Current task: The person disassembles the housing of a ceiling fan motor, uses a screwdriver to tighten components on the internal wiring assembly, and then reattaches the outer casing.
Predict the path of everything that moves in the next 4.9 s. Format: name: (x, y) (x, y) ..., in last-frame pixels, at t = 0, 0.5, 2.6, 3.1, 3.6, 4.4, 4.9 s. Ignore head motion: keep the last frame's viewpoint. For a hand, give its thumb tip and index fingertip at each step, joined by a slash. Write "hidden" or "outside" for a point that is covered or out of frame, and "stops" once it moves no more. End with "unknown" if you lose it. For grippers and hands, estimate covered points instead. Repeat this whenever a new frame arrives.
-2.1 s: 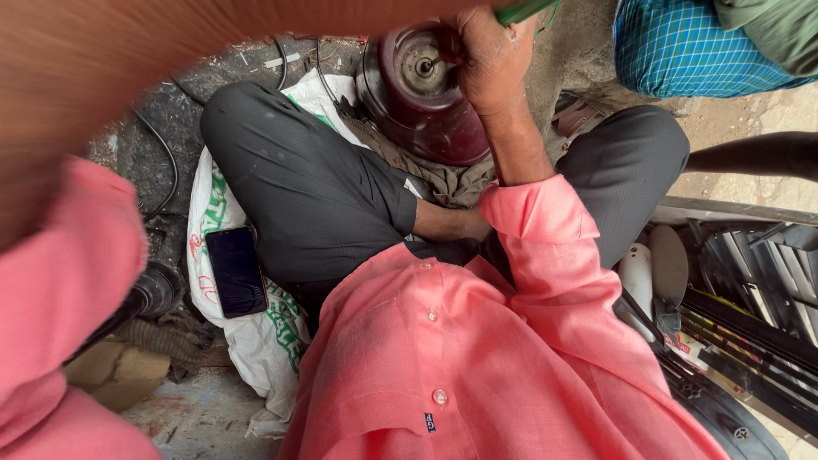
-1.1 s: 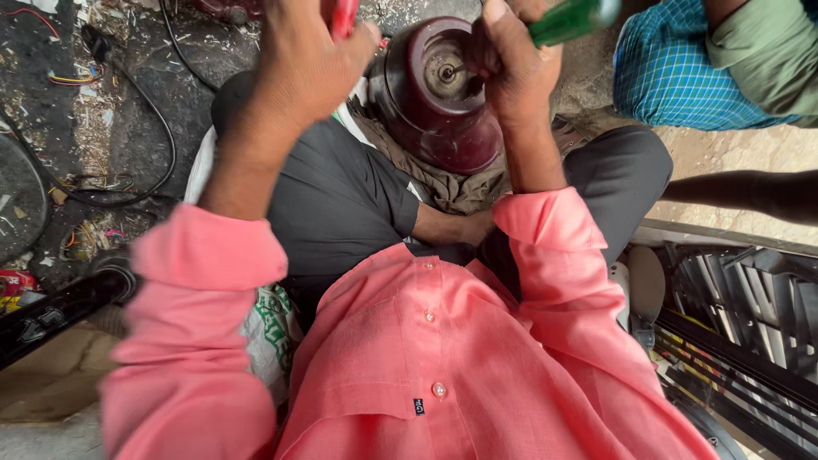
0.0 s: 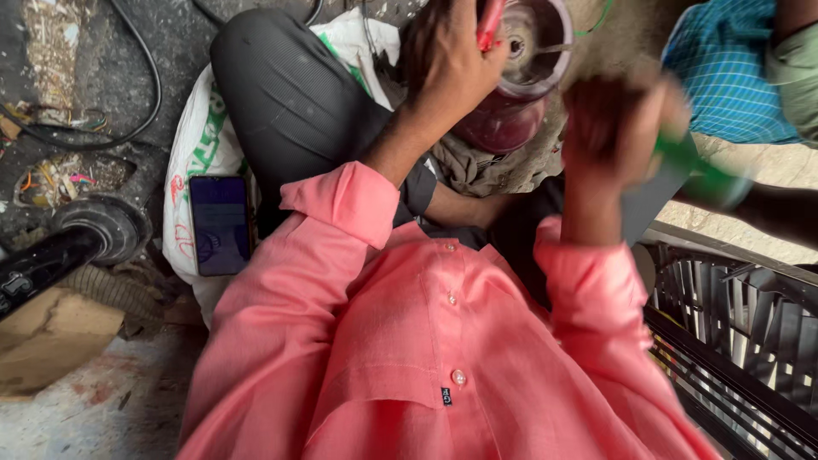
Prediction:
green-handled screwdriver: (665, 151) (559, 152) (588, 62) (612, 60) (576, 127) (698, 70) (659, 41)
red-handled pliers: (491, 20) (444, 13) hidden hidden (507, 13) (511, 9) outside
maroon motor housing: (511, 77) (606, 180) (606, 180) (606, 180) (521, 108) (505, 104) (505, 104)
left hand: (500, 34)/outside (457, 34)/outside unknown
right hand: (659, 48)/(626, 73) (538, 151)/(557, 154) (564, 67)/(586, 58) (594, 19)/(574, 43) (565, 72)/(559, 87) (744, 40)/(681, 80) (615, 30)/(612, 64)

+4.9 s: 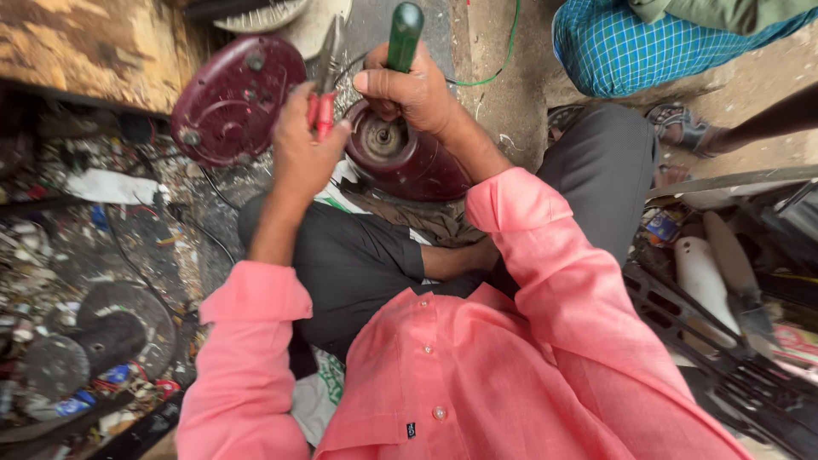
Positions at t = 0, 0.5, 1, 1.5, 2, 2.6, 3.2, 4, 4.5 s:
green-handled screwdriver: (400, 61) (393, 65) (398, 75) (411, 78) (398, 74) (414, 78) (388, 87) (514, 109) (500, 142)
red-handled pliers: (325, 92) outside (328, 35) (269, 56) (289, 131) (300, 172) stops
maroon motor housing: (406, 151) (406, 151) (406, 151) (406, 151) (406, 151) (395, 133) (413, 149) (405, 148) (417, 157)
left hand: (344, 121)/(308, 74) (337, 15)/outside (315, 80)/(327, 3) (272, 93)/(267, 53) (330, 159)/(312, 126) (347, 124)/(331, 86) (360, 124)/(351, 88) (360, 122)/(344, 86) (383, 140)/(376, 135)
right hand: (359, 81)/(388, 94) (361, 90)/(381, 89) (361, 98)/(378, 97) (367, 95)/(393, 102) (355, 79)/(375, 91) (385, 59)/(392, 86) (369, 44)/(387, 58) (552, 66)/(516, 107) (472, 121)/(477, 137)

